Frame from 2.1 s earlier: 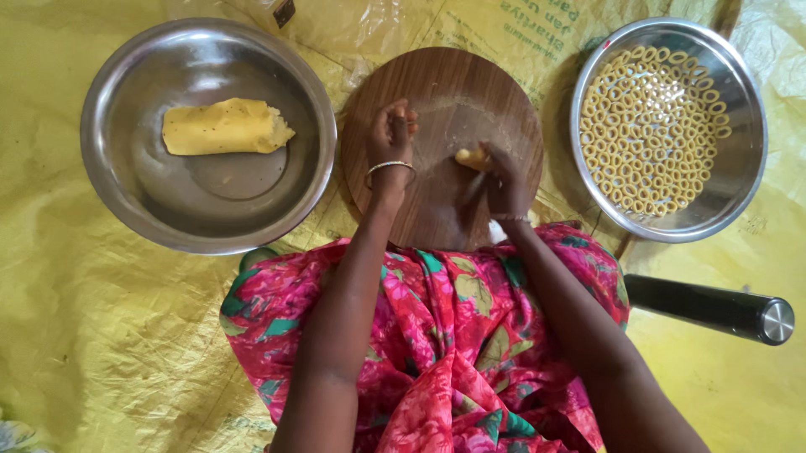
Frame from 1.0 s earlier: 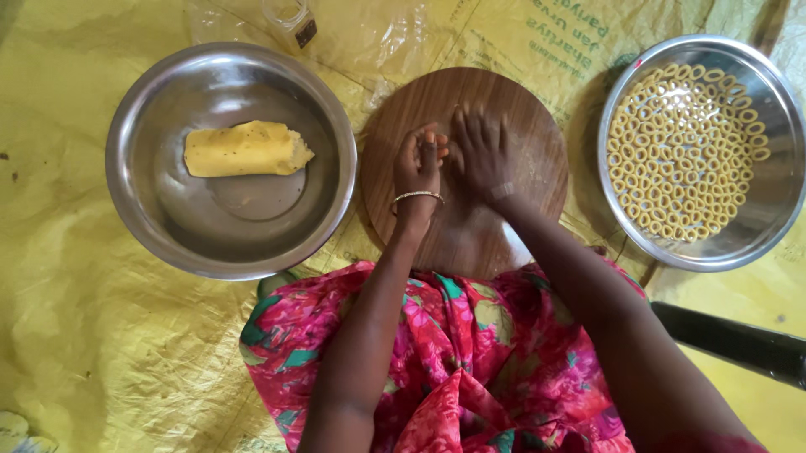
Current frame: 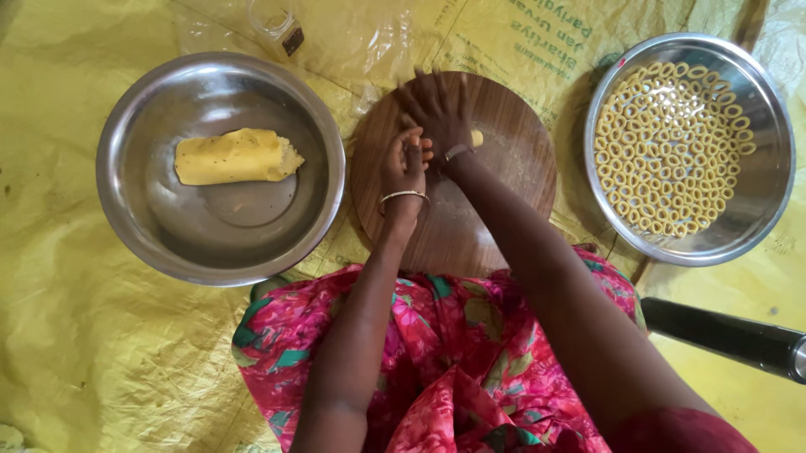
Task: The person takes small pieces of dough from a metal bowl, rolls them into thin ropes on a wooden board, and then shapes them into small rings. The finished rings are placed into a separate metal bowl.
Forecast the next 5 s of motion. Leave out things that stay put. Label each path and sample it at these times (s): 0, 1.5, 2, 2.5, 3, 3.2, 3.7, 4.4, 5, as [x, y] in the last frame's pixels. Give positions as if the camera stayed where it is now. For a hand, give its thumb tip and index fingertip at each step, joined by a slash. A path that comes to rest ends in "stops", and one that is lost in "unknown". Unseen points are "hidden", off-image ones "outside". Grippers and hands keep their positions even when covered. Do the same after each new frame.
small yellow dough piece: [474, 138] [452, 202] [477, 194] [476, 190] [512, 180] [516, 184] [510, 185] [501, 189] [472, 186]
short yellow dough stick: hidden hidden hidden hidden hidden [441, 157] [385, 170] [304, 188] [304, 188]
left hand: [415, 139]/[420, 131] [412, 148]/[413, 144] [456, 204]/[463, 186] [482, 193]/[471, 187] [469, 172]/[463, 174] [439, 144]/[444, 156] [355, 165]/[345, 153] [490, 220]/[484, 173] [473, 182]/[460, 166]
right hand: [405, 126]/[402, 83] [463, 228]/[475, 190] [472, 213]/[470, 192] [485, 201]/[486, 184] [519, 176]/[511, 167] [536, 171]/[524, 157] [529, 172]/[518, 158] [518, 175]/[510, 168] [504, 184]/[473, 178]

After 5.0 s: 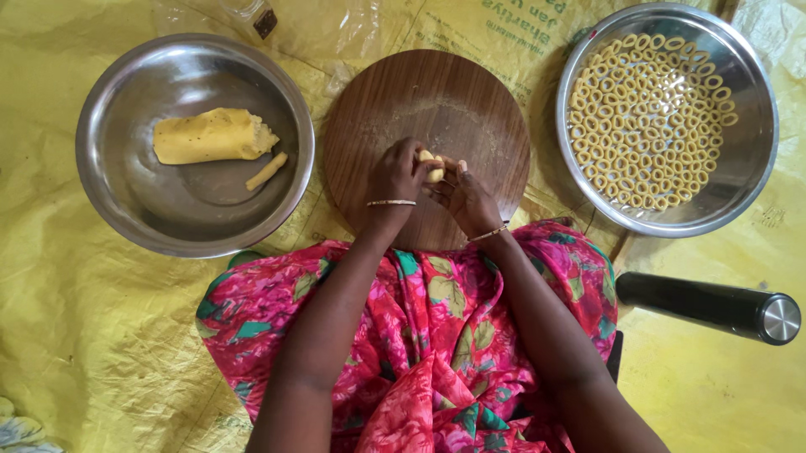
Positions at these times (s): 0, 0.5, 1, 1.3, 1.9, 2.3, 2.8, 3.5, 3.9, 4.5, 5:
small yellow dough piece: [432, 166] [410, 158] [388, 151] [437, 156] [461, 180] [472, 186] [432, 173] [393, 160] [419, 162] [462, 173] hidden
left hand: [432, 162]/[419, 146] [437, 175]/[430, 142] [408, 135]/[404, 144] [462, 166]/[440, 136] [447, 163]/[433, 126] [411, 150]/[399, 125] [450, 179]/[432, 136] [409, 136]/[420, 153] [412, 140]/[414, 128] [460, 172]/[446, 131] [385, 119]/[385, 106]
right hand: [464, 163]/[435, 159] [478, 154]/[428, 158] [488, 150]/[447, 150] [484, 152]/[443, 154] [475, 154]/[458, 160] [490, 146]/[479, 175] [485, 148]/[435, 143] [513, 142]/[466, 131] [510, 141]/[462, 133] [483, 153]/[454, 147] [416, 189]/[432, 150]

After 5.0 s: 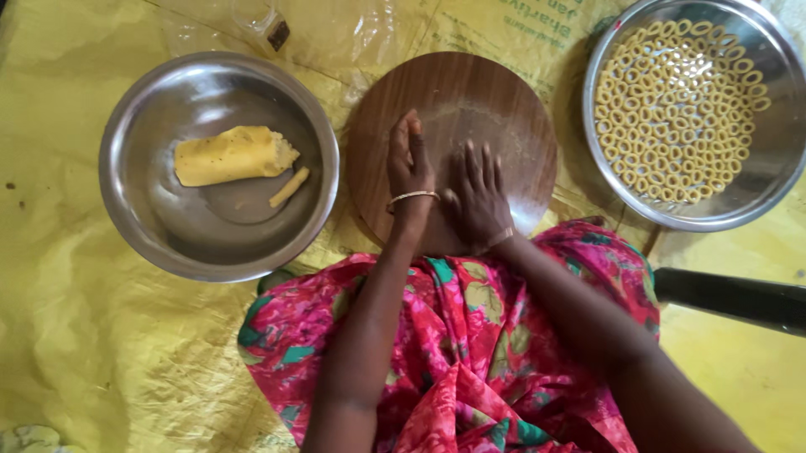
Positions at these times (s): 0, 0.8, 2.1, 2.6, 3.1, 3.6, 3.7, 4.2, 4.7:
small yellow dough piece: hidden hidden [456, 194] [447, 182] [439, 170] [453, 171] [451, 174] [454, 176] [453, 167]
left hand: [417, 129]/[414, 114] [408, 133]/[408, 122] [401, 132]/[404, 129] [397, 131]/[404, 128] [400, 128]/[406, 124] [403, 130]/[406, 127] [422, 135]/[412, 130] [452, 178]/[444, 168] [457, 164]/[449, 160]
right hand: [446, 196]/[462, 155] [458, 237]/[462, 193] [457, 225]/[474, 183] [429, 151]/[449, 106] [434, 184]/[442, 138] [438, 203]/[442, 160] [466, 194]/[462, 156] [461, 186]/[459, 168] [461, 178]/[462, 157]

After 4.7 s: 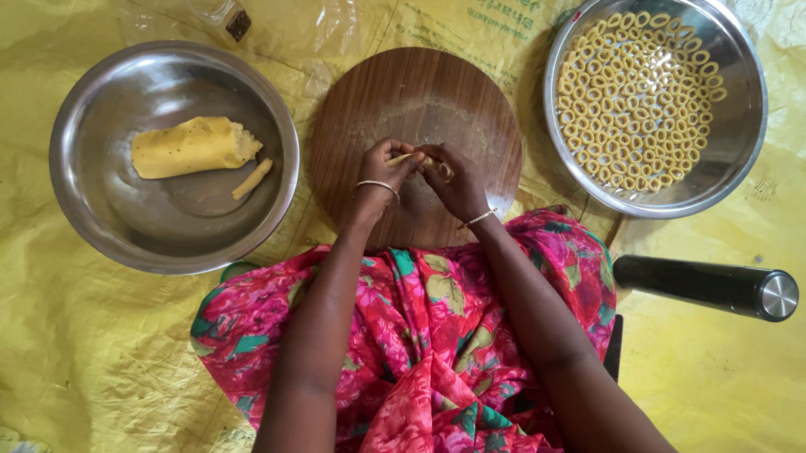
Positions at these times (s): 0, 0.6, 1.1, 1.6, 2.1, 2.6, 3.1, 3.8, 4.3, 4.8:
small yellow dough piece: [416, 159] [413, 160] [416, 159] [436, 156] [441, 159] [436, 166] [431, 174] [415, 152] [404, 136] [425, 152]
left hand: [420, 156]/[412, 152] [423, 160]/[413, 152] [405, 145]/[402, 146] [312, 127]/[302, 124] [331, 131]/[314, 119] [345, 130]/[327, 114] [354, 174]/[337, 143] [352, 176]/[335, 149] [365, 174]/[336, 150] [356, 173]/[339, 149]
right hand: [422, 170]/[423, 149] [421, 172]/[421, 154] [425, 166]/[419, 156] [457, 142]/[443, 136] [453, 164]/[449, 148] [382, 90]/[398, 49] [414, 221]/[432, 172] [385, 159]/[392, 120] [401, 148]/[418, 105] [434, 189]/[450, 142]

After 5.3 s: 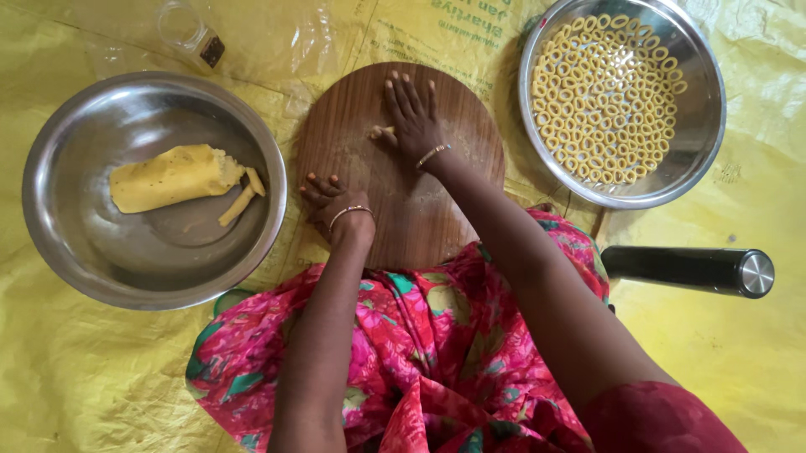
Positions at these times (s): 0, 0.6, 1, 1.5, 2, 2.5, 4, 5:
small yellow dough piece: [388, 131] [405, 133] [410, 153] [398, 130] [398, 127] [401, 164] [415, 151] [424, 162]
right hand: [374, 127]/[389, 79] [374, 160]/[381, 110] [383, 198]/[384, 151] [351, 164]/[352, 118] [343, 156]/[334, 117] [397, 200]/[397, 160] [440, 169]/[451, 123] [454, 194]/[465, 147]

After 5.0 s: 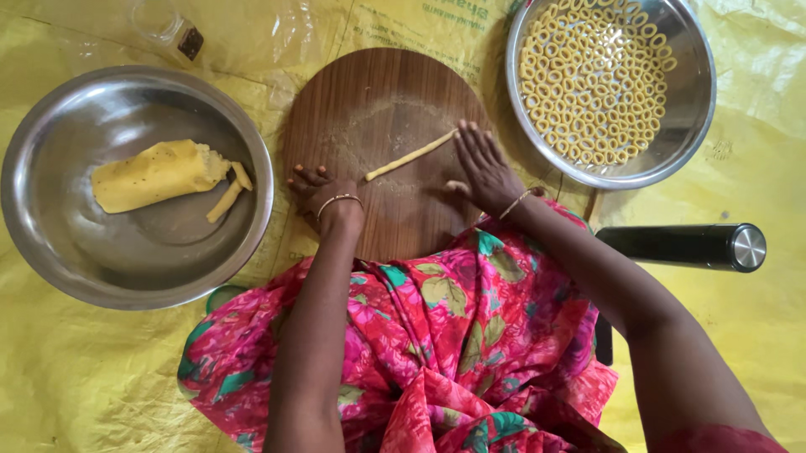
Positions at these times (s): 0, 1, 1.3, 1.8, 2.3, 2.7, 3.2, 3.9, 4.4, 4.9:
small yellow dough piece: [414, 155] [403, 142] [390, 115] [406, 148] [397, 134] [407, 138] [399, 137] [409, 141] [408, 136] [413, 114]
left hand: [337, 198]/[317, 165] [338, 191]/[316, 167] [334, 197]/[315, 167] [336, 193]/[318, 165] [338, 191]/[319, 166] [345, 190]/[326, 161] [345, 196]/[320, 165] [361, 171]/[356, 165] [356, 150]/[348, 130] [321, 140]/[308, 120]
right hand: [446, 187]/[456, 137] [392, 186]/[397, 133] [359, 129]/[371, 78] [391, 207]/[392, 154] [367, 180]/[371, 128] [367, 201]/[366, 148] [362, 199]/[360, 149] [457, 121]/[452, 110] [460, 130]/[450, 104] [356, 154]/[363, 112]

